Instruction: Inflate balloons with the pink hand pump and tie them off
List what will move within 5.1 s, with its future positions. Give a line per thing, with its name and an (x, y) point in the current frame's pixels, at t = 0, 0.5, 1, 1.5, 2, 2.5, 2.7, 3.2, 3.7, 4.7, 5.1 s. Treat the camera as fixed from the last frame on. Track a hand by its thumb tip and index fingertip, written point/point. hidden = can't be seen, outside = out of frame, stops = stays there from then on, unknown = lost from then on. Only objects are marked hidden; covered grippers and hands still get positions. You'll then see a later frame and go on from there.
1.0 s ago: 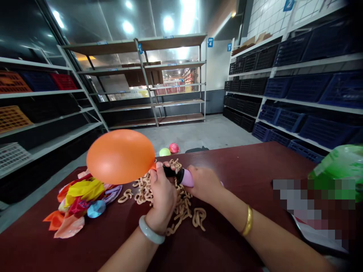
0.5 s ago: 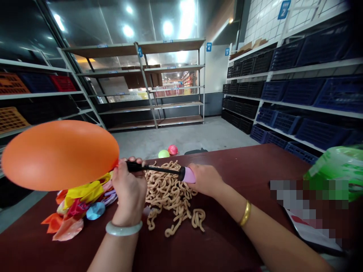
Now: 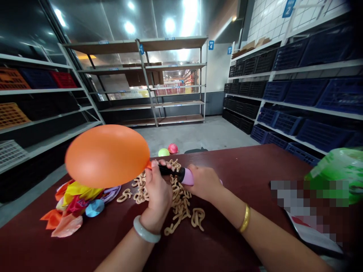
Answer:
orange balloon: (107, 156) (97, 149) (105, 154) (108, 154) (79, 157) (113, 150) (96, 153) (75, 156) (117, 147) (114, 153) (86, 152)
left hand: (157, 161)/(156, 166) (145, 157)/(143, 161) (150, 159)/(148, 163) (156, 160)/(154, 164) (135, 157)/(134, 161) (162, 162)/(162, 167) (150, 159)/(148, 163) (135, 156)/(133, 161) (163, 161)/(163, 166) (159, 162)/(160, 167) (147, 158)/(146, 163)

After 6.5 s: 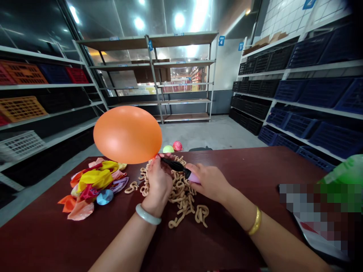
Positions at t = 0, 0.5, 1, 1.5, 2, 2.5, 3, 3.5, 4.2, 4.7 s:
orange balloon: (128, 134) (131, 144) (172, 141) (165, 133) (179, 132) (158, 148) (63, 156) (107, 144) (152, 128) (152, 136)
pink hand pump: (193, 178) (214, 168) (232, 177) stops
short beige string: hidden hidden hidden hidden hidden hidden hidden (162, 149) (158, 159) (165, 161)
left hand: (162, 155)/(164, 158) (161, 154)/(162, 150) (193, 167)/(194, 163) (188, 163)/(190, 162) (193, 167)/(193, 166) (183, 178)/(182, 177) (121, 148)/(125, 151) (132, 149)/(138, 153) (162, 154)/(163, 158) (164, 157)/(164, 165)
right hand: (191, 182)/(186, 166) (215, 173)/(213, 163) (192, 171)/(192, 167) (196, 169)/(192, 168) (189, 167)/(190, 171) (190, 168)/(188, 171) (168, 167)/(166, 166) (158, 144)/(161, 150) (159, 155)/(164, 156) (164, 157)/(168, 159)

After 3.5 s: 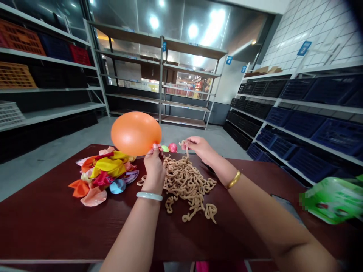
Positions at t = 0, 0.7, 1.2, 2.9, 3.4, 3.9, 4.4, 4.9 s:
orange balloon: (136, 134) (179, 127) (181, 134) (179, 134) (183, 126) (184, 134) (194, 134) (202, 137)
short beige string: (185, 147) (179, 156) (189, 158) (174, 153) (173, 148) (181, 152) (195, 158) (197, 158)
left hand: (158, 143)/(160, 147) (185, 152)/(183, 156) (190, 155)/(187, 162) (185, 152)/(179, 156) (177, 150)/(171, 153) (180, 149)/(182, 157) (195, 159)/(196, 164) (198, 157)/(200, 160)
right hand: (183, 143)/(183, 148) (181, 153)/(184, 155) (188, 155)/(191, 157) (182, 159)/(186, 165) (173, 151)/(173, 154) (187, 157)/(184, 159) (200, 162)/(200, 162) (205, 164)/(198, 163)

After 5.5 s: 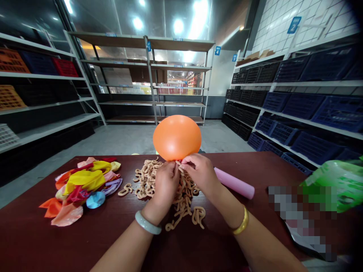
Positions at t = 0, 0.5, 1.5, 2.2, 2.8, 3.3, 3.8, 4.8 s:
orange balloon: (177, 138) (181, 136) (177, 133) (178, 137) (172, 133) stops
left hand: (178, 164)/(179, 171) (179, 162)/(182, 167) (178, 164)/(180, 169) (178, 163)/(182, 165) (179, 163)/(181, 168) (174, 161)/(178, 163) (180, 163)/(183, 170) (181, 162)/(181, 168)
right hand: (182, 163)/(182, 167) (182, 163)/(182, 167) (182, 164)/(178, 166) (184, 162)/(183, 164) (182, 162)/(181, 163) (187, 157)/(183, 160) (189, 154)/(188, 155) (182, 164)/(180, 166)

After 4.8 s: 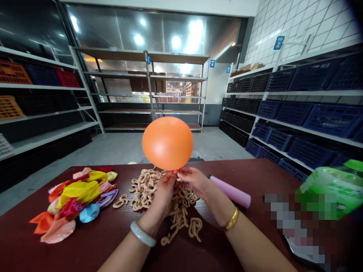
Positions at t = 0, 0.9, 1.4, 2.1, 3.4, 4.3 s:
pink hand pump: (223, 187) (223, 187) (223, 187) (223, 187) (223, 187) (200, 172)
short beige string: (178, 175) (174, 150) hidden hidden hidden hidden
yellow balloon with brown print: (79, 191) (79, 191) (79, 191) (79, 191) (183, 166) (142, 174)
left hand: (178, 172)/(178, 177) (174, 172)/(180, 176) (170, 170)/(179, 176) (143, 172)/(152, 175) (179, 178)/(180, 171) (147, 163)/(149, 161)
right hand: (178, 174)/(176, 175) (178, 141)/(179, 141) (151, 166)/(147, 168) (80, 202)/(85, 198) (174, 158)/(172, 159) (200, 176)/(203, 167)

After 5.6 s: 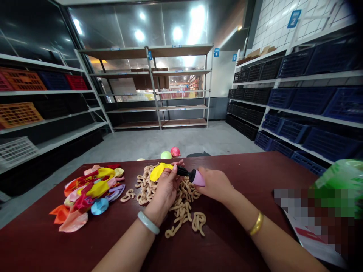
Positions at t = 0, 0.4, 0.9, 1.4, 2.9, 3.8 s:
pink hand pump: (198, 178) (193, 181) (193, 178) (189, 177) (194, 176) (195, 176)
yellow balloon with brown print: (161, 171) (158, 170) (114, 164) (142, 159) (102, 160) (96, 158)
left hand: (178, 167)/(178, 164) (172, 163)/(174, 165) (131, 155)/(132, 158) (168, 163)/(169, 165) (133, 156)/(134, 160) (134, 154)/(136, 158)
right hand: (197, 184)/(200, 176) (190, 188)/(196, 179) (194, 184)/(197, 175) (193, 186)/(197, 178) (198, 183)/(200, 175) (195, 183)/(198, 173)

